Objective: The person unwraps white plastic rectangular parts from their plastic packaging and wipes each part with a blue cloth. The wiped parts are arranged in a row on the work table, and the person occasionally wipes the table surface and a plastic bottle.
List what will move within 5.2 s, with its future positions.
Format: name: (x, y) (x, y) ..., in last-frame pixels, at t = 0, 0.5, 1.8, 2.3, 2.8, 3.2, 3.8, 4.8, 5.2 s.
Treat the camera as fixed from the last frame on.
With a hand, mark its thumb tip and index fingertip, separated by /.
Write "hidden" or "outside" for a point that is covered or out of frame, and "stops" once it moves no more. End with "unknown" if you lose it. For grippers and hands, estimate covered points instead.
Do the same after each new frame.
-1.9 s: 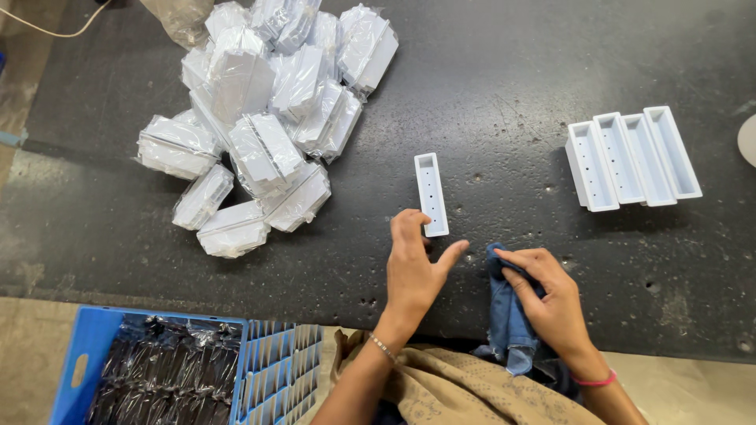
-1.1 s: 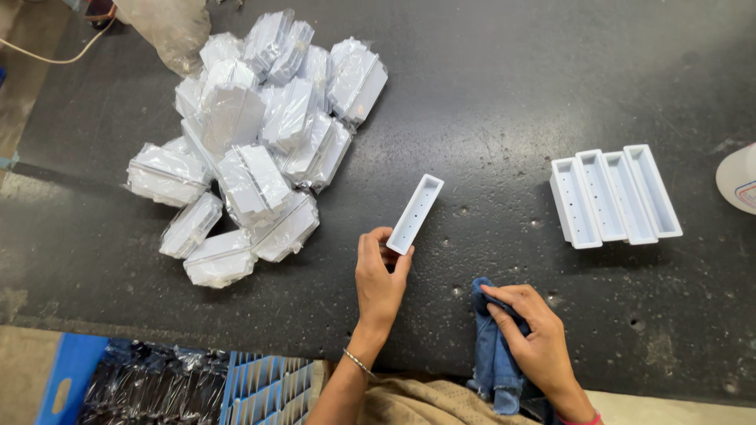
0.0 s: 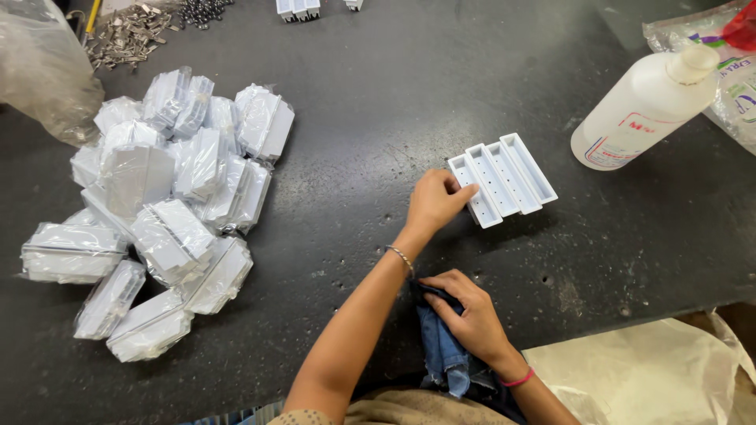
white rectangular plastic part: (475, 191) (351, 245) (338, 249) (335, 225) (340, 242) (339, 254) (344, 268) (344, 260) (344, 260)
blue denim cloth: (444, 342) (685, 195) outside (711, 94) (621, 119) (589, 147) (399, 279) (382, 283) (379, 286)
white plastic bottle with red label: (638, 110) (638, 110) outside (659, 65) (594, 105) (573, 143) stops
left hand: (468, 187)/(448, 194) (338, 235)/(338, 234) (323, 240)/(323, 240) (349, 215)/(331, 203) (355, 248)/(313, 213) (357, 268)/(326, 239) (366, 295)/(330, 270) (365, 296)/(321, 268) (362, 295)/(317, 268)
right hand: (429, 299)/(423, 282) (731, 141)/(741, 137) outside outside (628, 59)/(654, 43) (604, 109)/(608, 99) (381, 247)/(363, 230) (358, 280)/(337, 264) (355, 284)/(334, 269)

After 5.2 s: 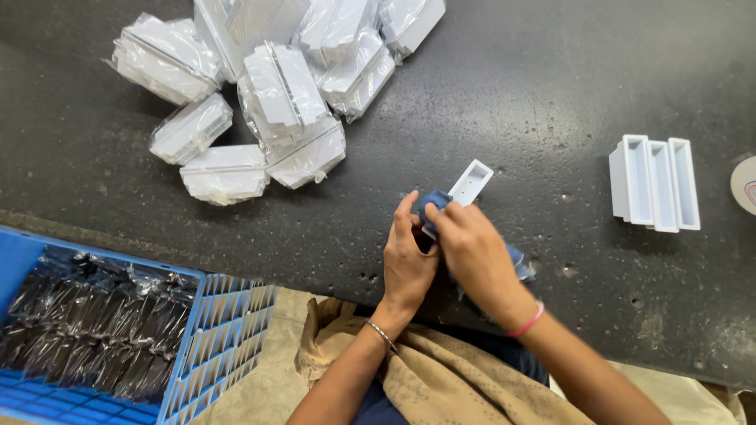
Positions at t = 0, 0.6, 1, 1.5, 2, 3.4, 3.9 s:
white rectangular plastic part: (461, 197) (462, 199) (462, 201) (461, 199) (453, 203) (463, 219) (437, 220)
blue denim cloth: (475, 238) (478, 263) (489, 265) (484, 284) (506, 257) (502, 274) (492, 306)
left hand: (440, 237)/(411, 192) (441, 234)/(405, 187) (442, 235)/(408, 189) (446, 235)/(413, 189) (427, 231)/(409, 183) (450, 198)/(446, 173) (432, 164)/(420, 124)
right hand: (448, 225)/(434, 200) (462, 257)/(440, 227) (467, 247)/(448, 219) (473, 242)/(453, 216) (507, 210)/(492, 186) (495, 232)/(490, 211) (477, 268)/(467, 246)

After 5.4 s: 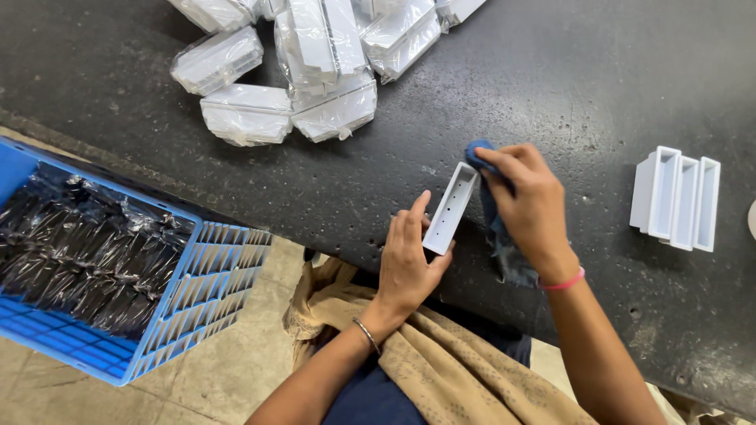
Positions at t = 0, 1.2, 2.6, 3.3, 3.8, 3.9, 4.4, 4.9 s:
white rectangular plastic part: (451, 209) (443, 212) (447, 208) (446, 201) (451, 201) (451, 201) (474, 209) (476, 225)
blue denim cloth: (499, 224) (504, 227) (498, 257) (498, 263) (477, 285) (470, 306) (515, 306) (526, 268)
left hand: (453, 248)/(426, 190) (438, 241)/(414, 192) (431, 227)/(424, 205) (422, 220)/(428, 212) (398, 209)/(428, 213) (395, 206)/(428, 212) (441, 235)/(448, 206) (443, 267)/(458, 263)
right hand: (485, 175)/(479, 153) (454, 201)/(445, 186) (494, 206)/(495, 184) (474, 213)/(469, 185) (436, 274)/(418, 250) (432, 295)/(412, 271) (511, 267)/(505, 240) (486, 249)/(472, 225)

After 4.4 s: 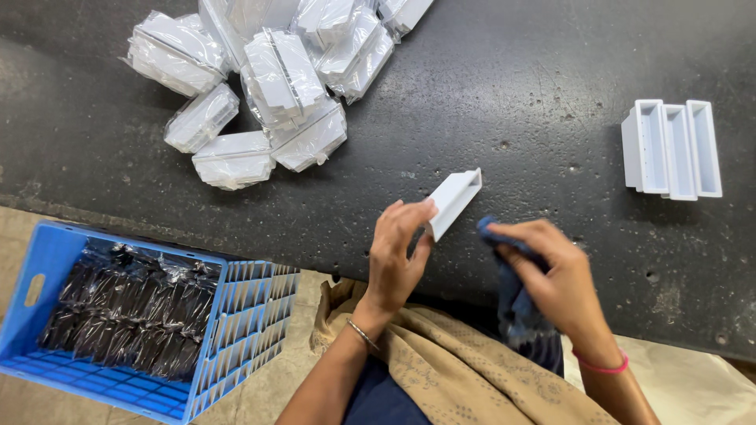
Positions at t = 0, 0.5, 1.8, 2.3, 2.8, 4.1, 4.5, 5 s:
white rectangular plastic part: (454, 202) (462, 216) outside outside outside outside outside outside
blue denim cloth: (515, 289) (520, 250) (550, 234) (550, 228) (549, 246) (490, 80) (494, 73) (492, 70)
left hand: (432, 233)/(426, 204) (441, 264)/(452, 257) outside outside (528, 120)/(539, 89) (502, 24)/outside stops
right hand: (504, 251)/(492, 226) (477, 238)/(458, 217) (557, 206)/(561, 188) (555, 202)/(560, 184) (557, 200)/(563, 182) outside outside outside

